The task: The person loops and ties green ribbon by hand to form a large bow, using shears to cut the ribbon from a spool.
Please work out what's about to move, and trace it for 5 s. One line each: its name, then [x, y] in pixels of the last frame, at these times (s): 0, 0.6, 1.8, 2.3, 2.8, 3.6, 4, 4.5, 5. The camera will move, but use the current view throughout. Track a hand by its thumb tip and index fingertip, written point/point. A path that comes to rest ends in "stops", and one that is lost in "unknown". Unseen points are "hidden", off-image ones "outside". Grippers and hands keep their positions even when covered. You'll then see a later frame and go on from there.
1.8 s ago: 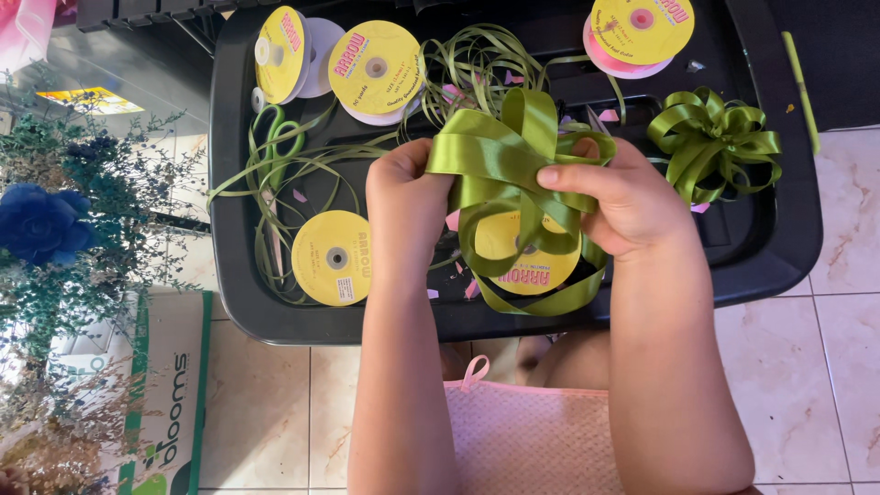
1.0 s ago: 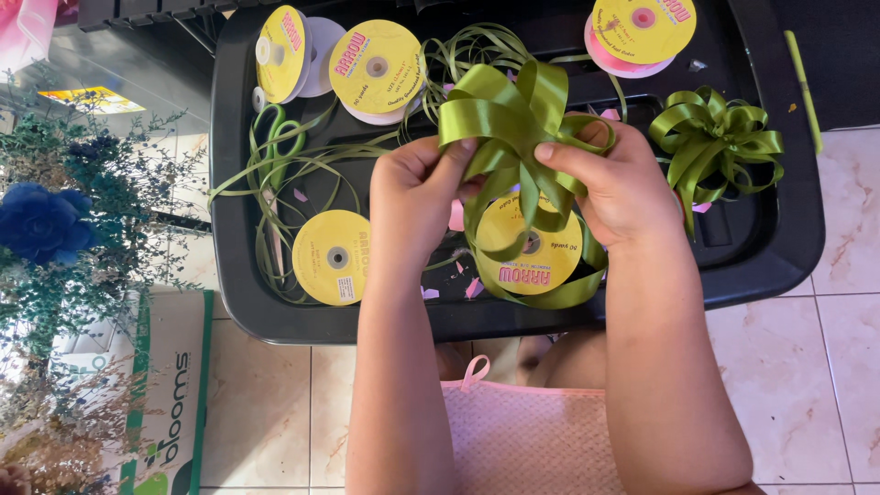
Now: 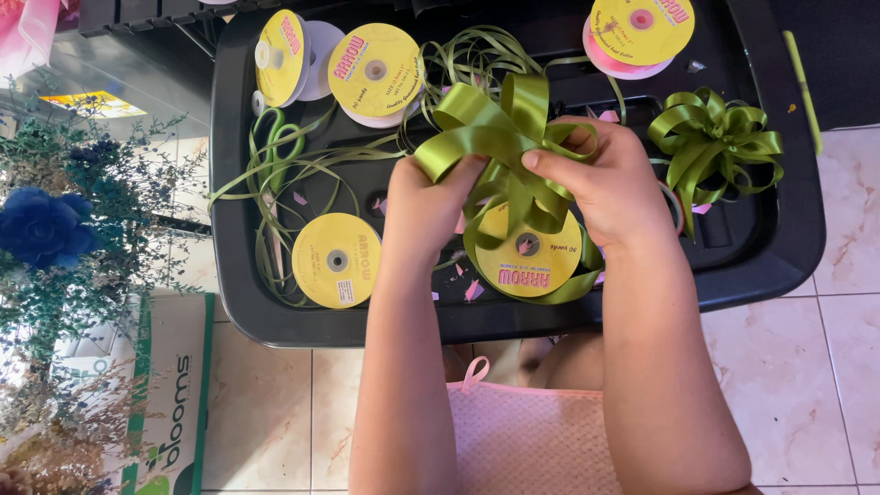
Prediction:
large green satin ribbon bow: [512, 150] [510, 144] [519, 141] [515, 205] [508, 206] [307, 146] [184, 161] [195, 179] [188, 190]
red-handled shears: [668, 198] [668, 198] [668, 198] [668, 198] [668, 198] [636, 192] [601, 194] [492, 304] [467, 282]
left hand: [478, 156]/[478, 155] [528, 167]/[500, 149] [523, 158]/[510, 167] [501, 209]/[472, 214] [486, 201]/[489, 197] [271, 186]/[247, 140] [156, 214]/[110, 132] [150, 244]/[92, 121] [95, 213]/[81, 134]
right hand: [510, 162]/[526, 143] [521, 153]/[533, 142] [536, 149]/[570, 99] [525, 204]/[530, 136] [595, 168]/[595, 148] [644, 201]/[629, 173] [629, 212]/[552, 181] [534, 279]/[460, 313] [479, 272]/[436, 288]

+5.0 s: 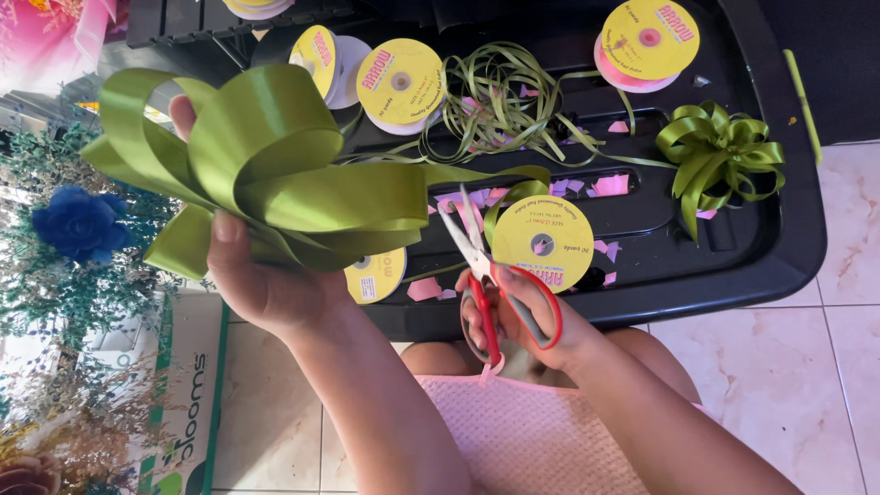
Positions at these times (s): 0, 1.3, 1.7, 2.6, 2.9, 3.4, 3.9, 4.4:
large green satin ribbon bow: [259, 176] [351, 331] [330, 349] [508, 199] [542, 224] [533, 227] [542, 219] [531, 213]
red-handled shears: [488, 272] [509, 185] [513, 184] [579, 207] [603, 218] stops
left hand: [187, 191]/[176, 125] [302, 336]/[307, 316] [278, 344]/[289, 332] [487, 204]/[481, 205] [519, 223]/[514, 221] [501, 224]/[491, 231] [518, 217]/[502, 221] [509, 210]/[494, 215]
right hand: [498, 265]/[456, 282] [511, 192]/[478, 199] [513, 193]/[489, 199] [580, 220]/[587, 194] [555, 176]/[521, 146] [568, 202]/[563, 193] [553, 193]/[557, 187] [560, 184]/[548, 168]

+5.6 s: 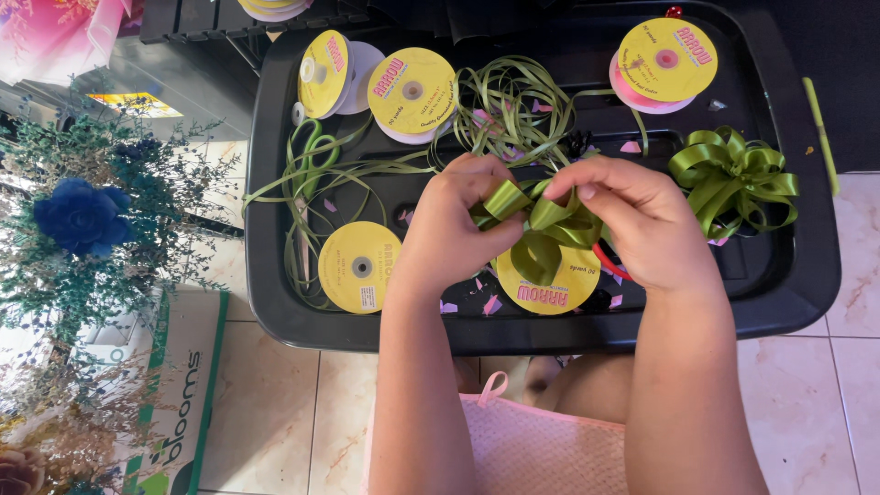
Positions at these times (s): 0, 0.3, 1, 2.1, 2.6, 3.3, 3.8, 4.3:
large green satin ribbon bow: [538, 220] [531, 216] [540, 208] [540, 176] [553, 225] [508, 179] [505, 167] [495, 158]
left hand: [521, 214]/[501, 227] [516, 215]/[502, 227] [519, 204]/[518, 200] [520, 195]/[517, 200] [542, 228]/[526, 229] [499, 189]/[514, 161] [494, 174]/[492, 166] [484, 165]/[474, 178]
right hand: [576, 187]/[552, 188] [557, 208]/[552, 191] [545, 207]/[555, 215] [545, 186]/[555, 198] [587, 214]/[576, 194] [553, 267]/[525, 177] [529, 259]/[511, 162] [516, 247]/[501, 155]

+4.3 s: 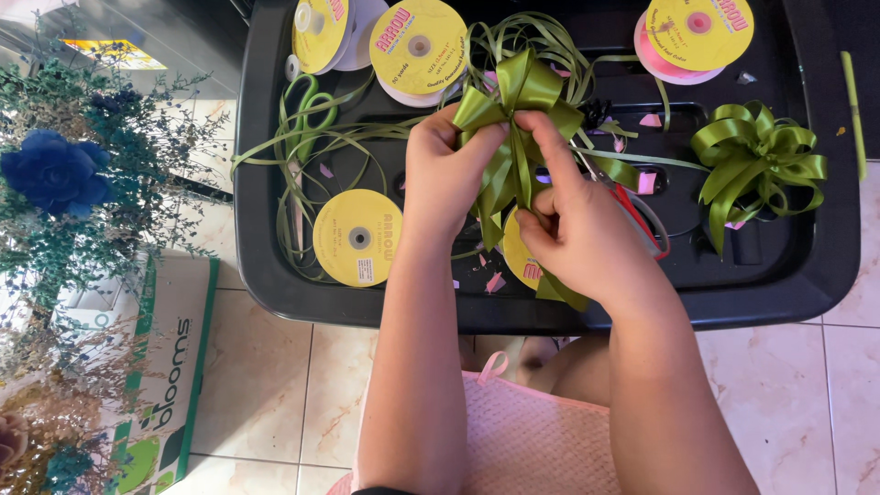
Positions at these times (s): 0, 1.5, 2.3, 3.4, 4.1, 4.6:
large green satin ribbon bow: [513, 121] [575, 212] [584, 190] [500, 114] [527, 126] [564, 115]
left hand: [500, 129]/[488, 142] [553, 202]/[564, 203] [568, 206]/[541, 199] [485, 110]/[486, 105] [527, 131]/[520, 132] [552, 134]/[549, 127]
right hand: [530, 221]/[520, 118] [617, 177]/[609, 183] [591, 162]/[574, 173] [613, 198]/[601, 195] [553, 156]/[536, 158] [578, 135]/[599, 134]

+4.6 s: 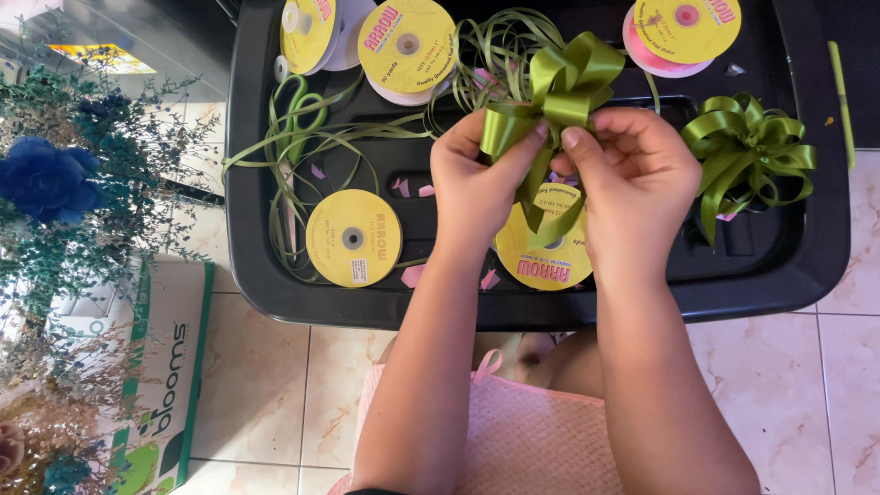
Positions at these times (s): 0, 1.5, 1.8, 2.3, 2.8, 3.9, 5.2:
large green satin ribbon bow: [553, 110] [510, 106] [539, 118] [549, 133] [555, 126] [554, 137] [560, 213]
left hand: [541, 129]/[539, 122] [498, 118]/[485, 117] [528, 139]/[503, 153] [536, 154]/[513, 169] [539, 145]/[534, 147] [535, 163]/[534, 158] [541, 222]/[542, 209]
right hand: [568, 130]/[589, 128] [575, 173]/[576, 170] [553, 161]/[561, 144] [561, 151]/[571, 156] [550, 155]/[560, 159] [568, 199]/[572, 150] [537, 220]/[558, 203]

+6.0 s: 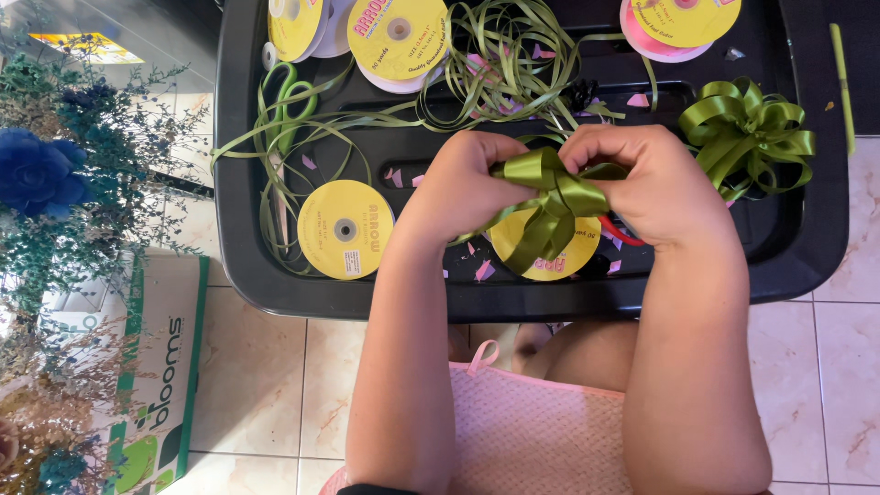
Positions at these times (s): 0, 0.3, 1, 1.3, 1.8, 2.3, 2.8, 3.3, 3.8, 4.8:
large green satin ribbon bow: [553, 193] [571, 134] [589, 130] [591, 116] [580, 124] [569, 118] [560, 114] [557, 105] [554, 95] [558, 119]
left hand: [532, 194]/[528, 192] [537, 138]/[503, 80] [556, 131]/[557, 141] [566, 129]/[521, 190] [596, 146]/[593, 150] [580, 134]/[577, 121] [563, 135]/[563, 148] [562, 132]/[555, 163] [565, 129]/[556, 143] [562, 142]/[571, 157]
right hand: [561, 192]/[567, 179] [592, 144]/[587, 111] [598, 153]/[593, 111] [606, 134]/[601, 110] [601, 139]/[598, 109] [592, 137]/[598, 119] [597, 124]/[595, 123] [587, 127]/[591, 125] [591, 117]/[597, 117] [589, 134]/[597, 126]

